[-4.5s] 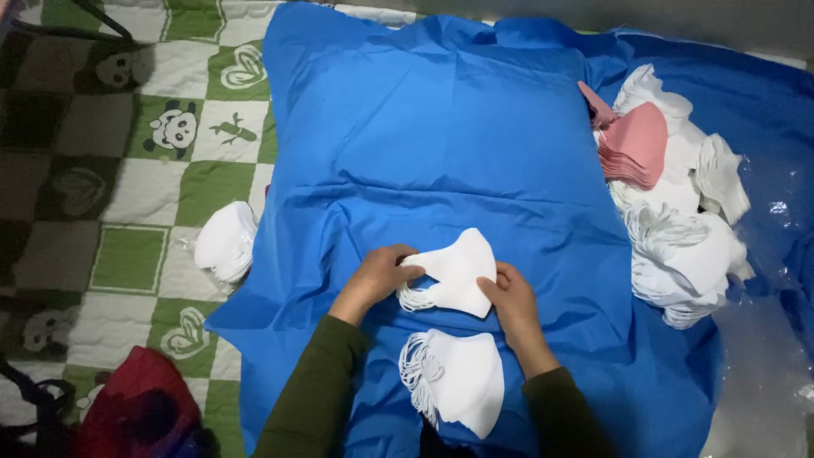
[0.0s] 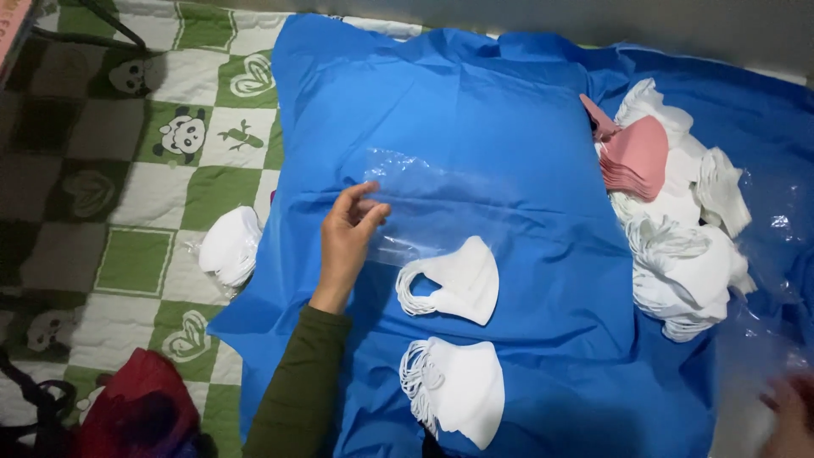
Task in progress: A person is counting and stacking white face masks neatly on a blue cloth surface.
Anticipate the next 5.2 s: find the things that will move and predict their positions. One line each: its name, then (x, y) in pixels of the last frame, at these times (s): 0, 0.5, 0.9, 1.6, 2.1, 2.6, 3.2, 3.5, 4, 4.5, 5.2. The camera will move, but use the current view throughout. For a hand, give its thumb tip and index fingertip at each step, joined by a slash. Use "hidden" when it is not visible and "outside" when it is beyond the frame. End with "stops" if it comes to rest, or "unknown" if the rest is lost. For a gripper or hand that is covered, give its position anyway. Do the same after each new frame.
neat stack of white face masks: (458, 281) (458, 281) (458, 281) (448, 294) (450, 293) (452, 290) (441, 281) (444, 271) (450, 261) (453, 253) (462, 245)
clear plastic bag: (430, 210) (433, 220) (402, 203) (402, 186) (454, 210) (453, 215) (442, 211) (443, 205) (440, 207) (432, 210) (444, 217)
left hand: (388, 211)/(377, 188) (390, 210)/(363, 185) (333, 200)/(300, 191) (396, 231)/(400, 181) (434, 245)/(439, 233) (440, 256)/(445, 245) (440, 269)/(432, 238) (413, 257)/(389, 210) (420, 262)/(418, 248) (431, 282)/(435, 273) (445, 289)/(444, 286)
right hand: (750, 366)/(772, 350) (497, 245)/(494, 237) (457, 251)/(441, 229) (465, 282)/(484, 265) (460, 279)/(466, 254) (465, 271)/(484, 266) (453, 323)/(439, 264) (464, 276)/(439, 252) (472, 259)/(433, 237) (466, 256)/(444, 233) (477, 247)/(460, 218)

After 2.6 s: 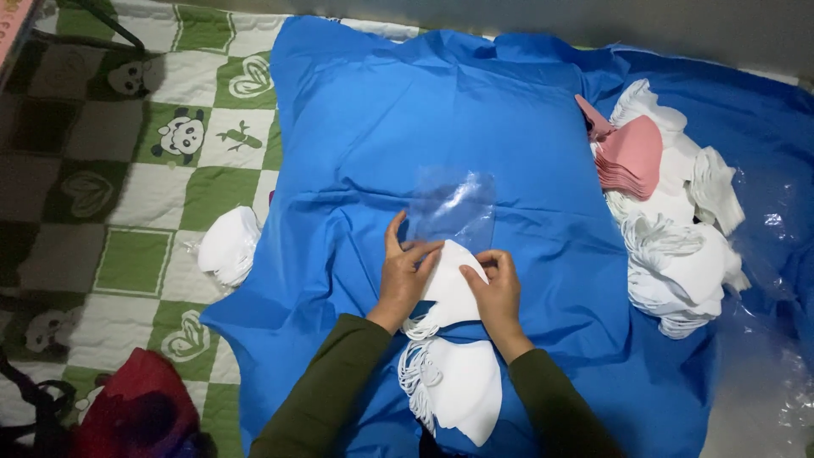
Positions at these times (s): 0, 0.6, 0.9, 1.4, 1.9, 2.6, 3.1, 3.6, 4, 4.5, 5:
neat stack of white face masks: (450, 285) (440, 276) (442, 266) (447, 255) (451, 248) (459, 239) (464, 239) (470, 239) (466, 227) (451, 240) (452, 242)
clear plastic bag: (452, 212) (440, 208) (441, 202) (438, 205) (431, 208) (443, 214) (454, 220) (467, 226) (463, 238) (449, 254) (449, 248)
left hand: (439, 253)/(444, 242) (439, 266)/(431, 235) (412, 254)/(388, 208) (419, 260)/(418, 246) (431, 279)/(434, 271) (444, 285)/(443, 283) (441, 284)/(441, 292) (442, 283)/(443, 294) (449, 288)/(448, 306) (422, 277)/(422, 270) (421, 292)/(427, 283)
right hand: (464, 268)/(483, 263) (452, 319)/(438, 261) (462, 273)/(438, 249) (471, 255)/(432, 234) (464, 253)/(442, 230) (475, 243)/(458, 215) (478, 253)/(450, 225) (475, 258)/(454, 227) (473, 255)/(475, 221) (503, 296)/(482, 284) (488, 293)/(474, 284)

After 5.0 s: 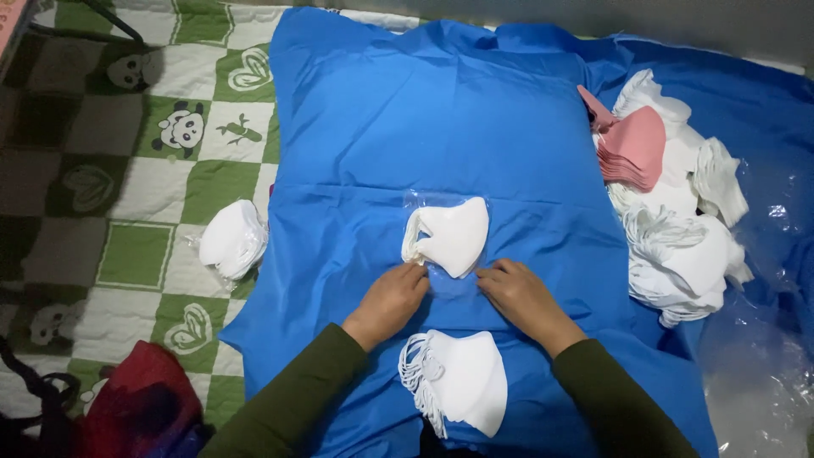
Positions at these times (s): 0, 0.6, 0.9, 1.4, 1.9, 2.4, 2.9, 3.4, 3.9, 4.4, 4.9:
neat stack of white face masks: (450, 235) (449, 233) (449, 233) (449, 244) (451, 245) (336, 218) (235, 232) stops
clear plastic bag: (448, 242) (447, 236) (447, 236) (444, 248) (446, 249) (331, 222) (232, 238) stops
left hand: (420, 286)/(426, 277) (416, 250)/(407, 255) (417, 252)/(398, 235) (443, 271)/(419, 245) (435, 268)/(420, 238) (311, 252)/(295, 216) (265, 276)/(261, 245) (428, 302)/(437, 288) (448, 369)/(449, 341) (444, 348)/(451, 337) (447, 331)/(448, 319)
right hand: (488, 286)/(474, 277) (480, 259)/(479, 269) (476, 262)/(489, 250) (462, 271)/(475, 262) (475, 267)/(473, 259) (492, 270)/(478, 257) (471, 354)/(465, 327) (480, 365)/(471, 323) (482, 353)/(472, 316) (483, 357)/(479, 327) (482, 349)/(480, 306)

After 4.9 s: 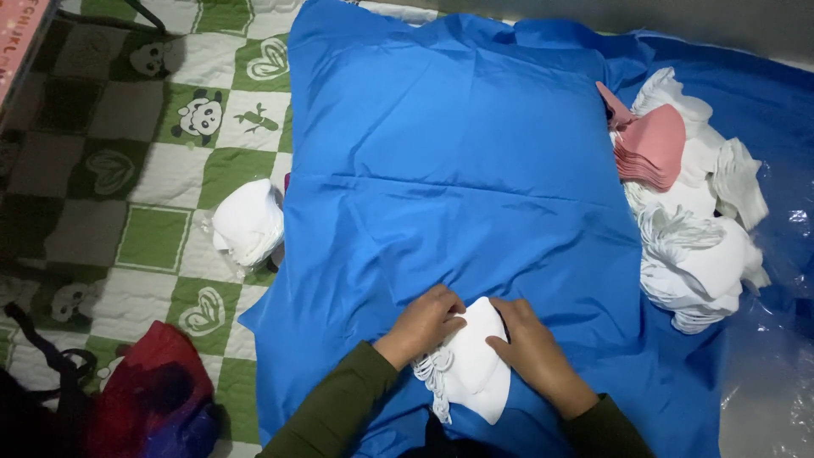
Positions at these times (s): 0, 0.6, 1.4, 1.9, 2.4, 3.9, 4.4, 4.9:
white face mask: hidden hidden hidden (477, 351) (480, 349) (473, 226) stops
left hand: (458, 323)/(459, 312) (462, 321)/(462, 320) (467, 332)/(473, 314) (471, 333)/(475, 309) (472, 331)/(481, 315) (429, 225)/(428, 206) (421, 220)/(428, 201) (444, 235)/(448, 220)
right hand: (493, 343)/(493, 300) (494, 339)/(490, 303) (497, 339)/(488, 292) (494, 338)/(488, 299) (504, 331)/(496, 313) (502, 247)/(502, 213) (499, 249)/(500, 222) (508, 256)/(510, 231)

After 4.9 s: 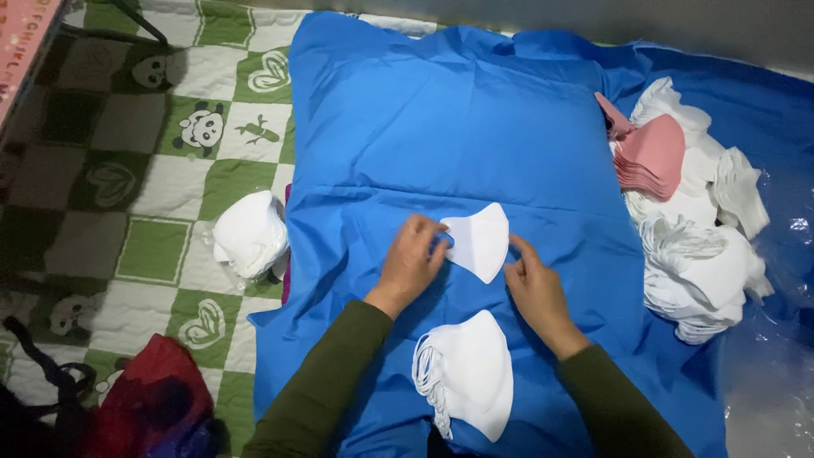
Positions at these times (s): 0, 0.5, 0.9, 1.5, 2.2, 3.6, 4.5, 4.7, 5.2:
white face mask: (474, 368) (481, 366) (479, 366) (482, 326) (482, 239) stops
left hand: (443, 248)/(446, 234) (470, 338)/(470, 326) (473, 349)/(468, 343) (465, 310)/(462, 303) (427, 241)/(426, 226) (456, 276)/(455, 264) (464, 340)/(469, 332) (459, 340)/(467, 334) (469, 351)/(467, 340)
right hand: (508, 269)/(509, 244) (508, 331)/(499, 325) (509, 330)/(497, 323) (503, 320)/(495, 311) (504, 260)/(517, 224) (512, 270)/(516, 241) (508, 329)/(496, 319) (506, 329)/(496, 319) (510, 336)/(499, 334)

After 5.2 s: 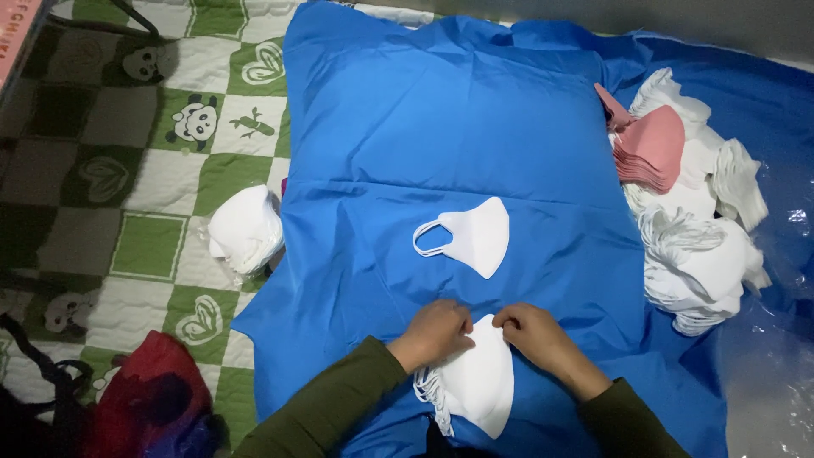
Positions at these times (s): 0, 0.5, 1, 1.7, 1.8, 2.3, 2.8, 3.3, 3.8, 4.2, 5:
white face mask: (478, 368) (478, 366) (483, 291) (473, 236) (474, 237) (472, 236) (473, 236) (474, 237) (474, 237) (474, 237) hidden
white face mask: hidden hidden (475, 374) (475, 374) (475, 374) (475, 374) (475, 374) (475, 374) (479, 374) (480, 356) (478, 241)
left hand: (466, 344)/(464, 334) (469, 340)/(466, 337) (460, 294)/(453, 267) (417, 242)/(417, 226) (418, 243)/(418, 228) (422, 240)/(418, 227) (444, 252)/(438, 238) (478, 348)/(474, 327) (486, 351)/(479, 332) (477, 326)/(474, 314) (428, 239)/(427, 222)
right hand: (507, 330)/(495, 327) (510, 323)/(496, 326) (518, 298)/(510, 281) (504, 247)/(511, 214) (504, 247)/(507, 216) (499, 247)/(501, 221) (507, 257)/(511, 229) (514, 305)/(498, 289) (509, 312)/(490, 296) (499, 304)/(487, 295) (510, 251)/(499, 232)

